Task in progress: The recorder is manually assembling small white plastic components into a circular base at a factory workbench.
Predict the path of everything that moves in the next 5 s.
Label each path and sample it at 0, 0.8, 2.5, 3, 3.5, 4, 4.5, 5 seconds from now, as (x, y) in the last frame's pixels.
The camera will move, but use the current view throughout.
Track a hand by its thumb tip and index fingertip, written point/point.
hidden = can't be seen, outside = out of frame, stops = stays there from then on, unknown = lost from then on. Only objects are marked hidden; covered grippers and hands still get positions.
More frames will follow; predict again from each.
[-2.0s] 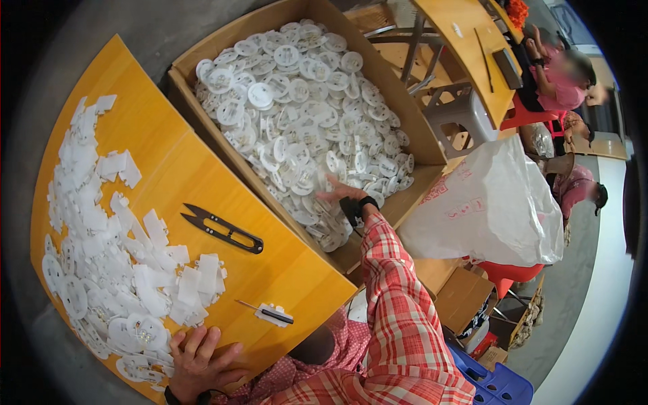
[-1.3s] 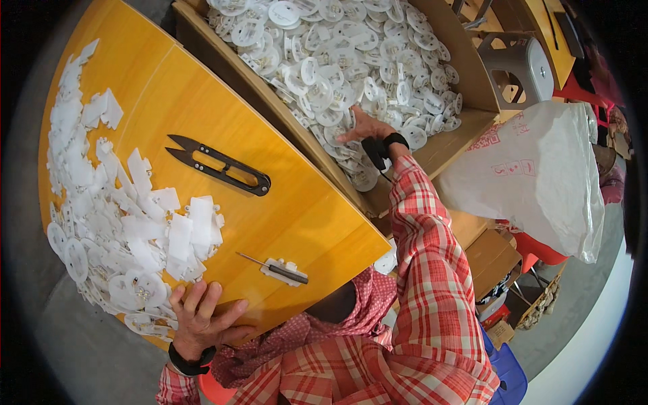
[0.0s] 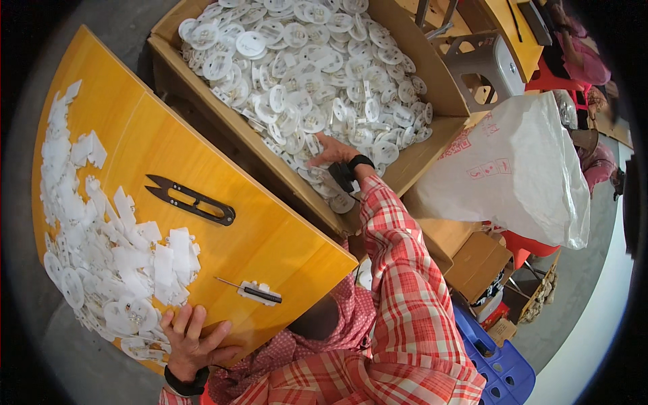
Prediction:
bunch of white plastic discs: hidden (312, 157) (396, 165) (131, 353) (134, 348) (134, 348) hidden hidden
right hand: (309, 165)/(305, 135) (313, 171)/(304, 149) (400, 202)/(412, 125) (129, 360)/(107, 345) (129, 340)/(108, 326) (128, 362)/(103, 347) (275, 363)/(261, 365) (291, 340)/(285, 338)

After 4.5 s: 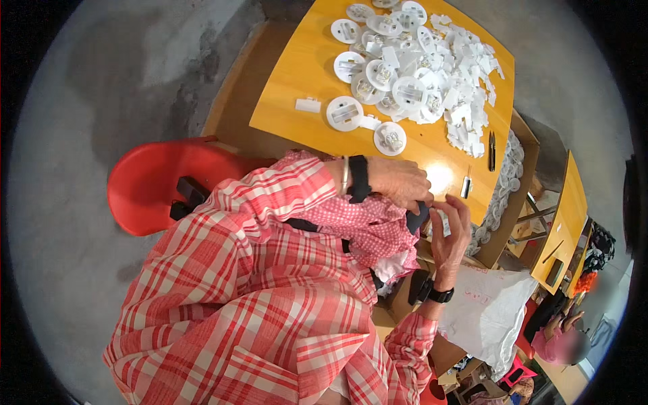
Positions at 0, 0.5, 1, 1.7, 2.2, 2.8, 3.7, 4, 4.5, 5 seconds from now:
round white plastic base: (344, 113) (344, 113) (357, 113) (339, 140) (345, 159) (364, 167) (448, 218) (445, 210) (442, 216) (435, 222)
small white rectangular cover: (370, 123) (370, 123) (370, 123) (370, 123) (376, 121) (413, 162) (446, 218) (448, 210) (450, 218) (434, 215)
left hand: (410, 212)/(417, 202) (360, 163)/(361, 154) (356, 127)/(364, 94) (325, 117)/(360, 122) (337, 146)/(365, 137) (375, 173)/(369, 145) (425, 190)/(433, 169) (420, 182)/(433, 154) (415, 211)/(435, 170) (408, 219)/(428, 178)
right hand: (434, 214)/(438, 205) (383, 227)/(386, 221) (380, 227)/(384, 222) (387, 137)/(389, 127) (380, 127)/(384, 116) (413, 161)/(415, 154) (433, 207)/(436, 199) (439, 199)/(443, 188) (449, 213)/(454, 207) (434, 214)/(441, 210)

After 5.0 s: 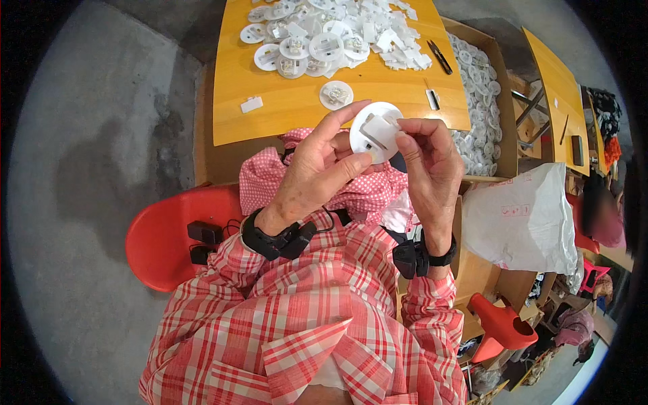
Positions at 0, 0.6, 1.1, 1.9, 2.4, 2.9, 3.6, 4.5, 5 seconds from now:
round white plastic base: (377, 133) (379, 137) (377, 138) (373, 145) (366, 148) (361, 156) (364, 161) (362, 160) (368, 166)
small white rectangular cover: (380, 131) (379, 138) (377, 139) (374, 143) (366, 144) (364, 152) (367, 159) (364, 157) (370, 163)
left hand: (369, 157)/(367, 105) (369, 162)/(370, 112) (371, 163)/(365, 111) (369, 162)/(363, 121) (365, 151)/(359, 124) (366, 152)/(360, 131) (367, 154)/(365, 139) (344, 134)/(365, 145) (364, 162)/(368, 148)
right hand: (400, 139)/(405, 130) (400, 147)/(408, 137) (397, 147)/(404, 138) (389, 160)/(392, 138) (374, 166)/(390, 137) (368, 175)/(387, 142) (372, 171)/(385, 150) (391, 161)/(380, 147) (383, 172)/(383, 152)

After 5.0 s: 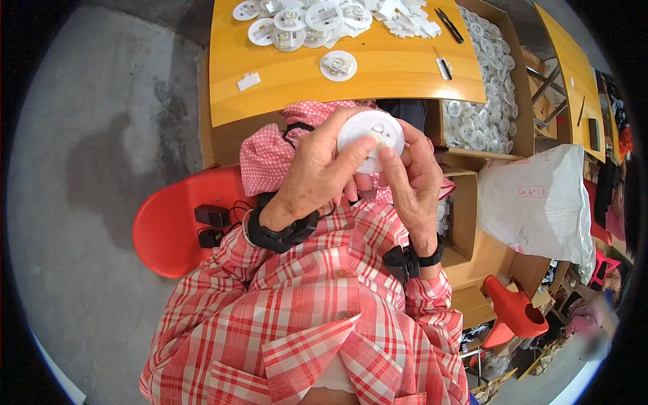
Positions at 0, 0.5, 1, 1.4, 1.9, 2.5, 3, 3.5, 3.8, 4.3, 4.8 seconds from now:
round white plastic base: (371, 141) (372, 138) (365, 144) (397, 146) hidden hidden hidden hidden hidden hidden hidden
round white plastic base: (338, 66) (338, 66) (338, 66) (338, 66) (338, 66) (338, 66) (341, 74) (261, 107) (263, 123) (269, 139) (285, 136)
small white rectangular cover: (373, 138) (373, 135) (366, 141) (399, 144) hidden hidden hidden hidden hidden hidden hidden
small white rectangular cover: (248, 81) (248, 81) (248, 81) (248, 81) (248, 81) (248, 81) (248, 81) (248, 81) (248, 81) (258, 81) (277, 78)
left hand: (366, 136)/(371, 121) (369, 141)/(368, 123) (363, 142)/(367, 128) (358, 141)/(357, 128) (273, 102)/(273, 102) (295, 85)/(286, 71) (350, 90)/(347, 72) (231, 111)/(260, 94) (226, 129)/(253, 111) (231, 131)/(268, 116) (257, 128)/(287, 124)
right hand: (388, 148)/(388, 125) (384, 145)/(388, 124) (374, 150)/(379, 131) (412, 155)/(416, 138) (447, 227)/(443, 230) (443, 216)/(443, 215) (456, 190)/(453, 186) (359, 91)/(355, 83) (269, 75)/(251, 67) (270, 86)/(263, 73) (283, 76)/(284, 66)

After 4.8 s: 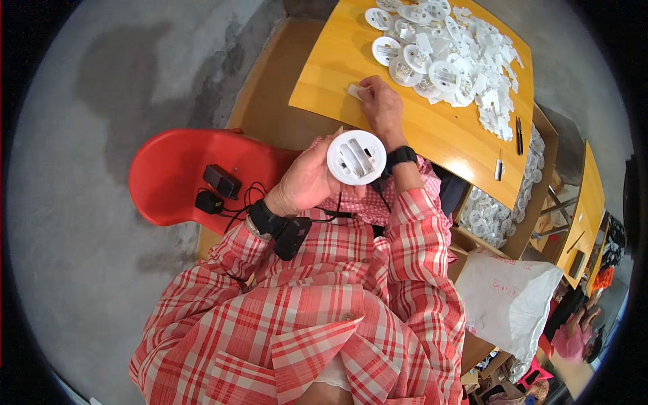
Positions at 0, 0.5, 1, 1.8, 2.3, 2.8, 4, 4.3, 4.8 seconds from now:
round white plastic base: (356, 157) (403, 157) (425, 167) (426, 170) (426, 174) (421, 177) (427, 189) (420, 184) (418, 189)
small white rectangular cover: (357, 92) (452, 153) (445, 177) (440, 178) (441, 180) (432, 180) (437, 191) (432, 187) (430, 193)
left hand: (333, 135)/(364, 147) (382, 128)/(409, 143) (409, 135)/(434, 152) (406, 140)/(435, 154) (407, 142)/(433, 154) (426, 168)/(433, 161) (432, 178)/(427, 184) (431, 178)/(425, 169) (428, 186)/(424, 173)
right hand: (360, 92)/(365, 83) (456, 156)/(453, 146) (447, 184)/(455, 175) (443, 185)/(452, 175) (440, 189)/(450, 180) (432, 198)/(448, 188) (434, 200)/(442, 193) (431, 199)/(438, 188) (418, 201)/(436, 194)

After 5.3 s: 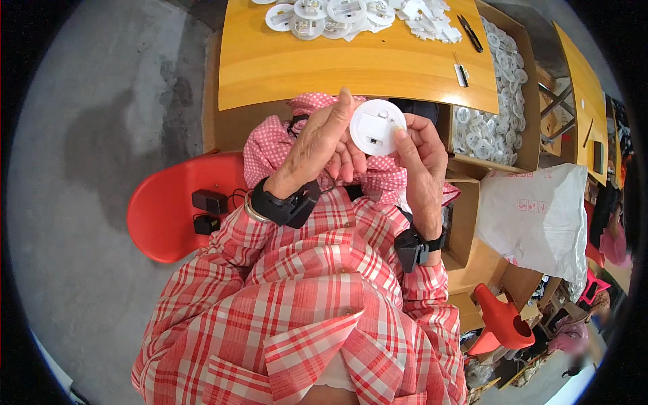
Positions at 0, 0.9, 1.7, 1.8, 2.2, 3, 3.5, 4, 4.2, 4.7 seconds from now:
round white plastic base: (378, 128) (378, 134) (393, 145) (387, 143) (381, 141) (372, 138) (383, 148) (462, 206) hidden hidden
small white rectangular cover: (379, 125) (380, 132) (395, 143) (390, 140) (383, 138) (374, 136) (386, 146) (462, 204) hidden hidden
left hand: (354, 96)/(374, 114) (373, 136)/(376, 118) (382, 152)/(392, 118) (379, 150)/(382, 113) (378, 140)/(377, 120) (369, 122)/(379, 125) (374, 128)/(381, 122) (320, 72)/(315, 69) (313, 52)/(304, 47) (316, 21)/outside
right hand: (399, 129)/(395, 120) (390, 144)/(397, 130) (399, 157)/(415, 140) (395, 157)/(411, 139) (395, 154)/(403, 133) (396, 151)/(390, 133) (399, 158)/(403, 141) (463, 212)/(463, 210) (437, 224)/(435, 227) (437, 221)/(437, 218)

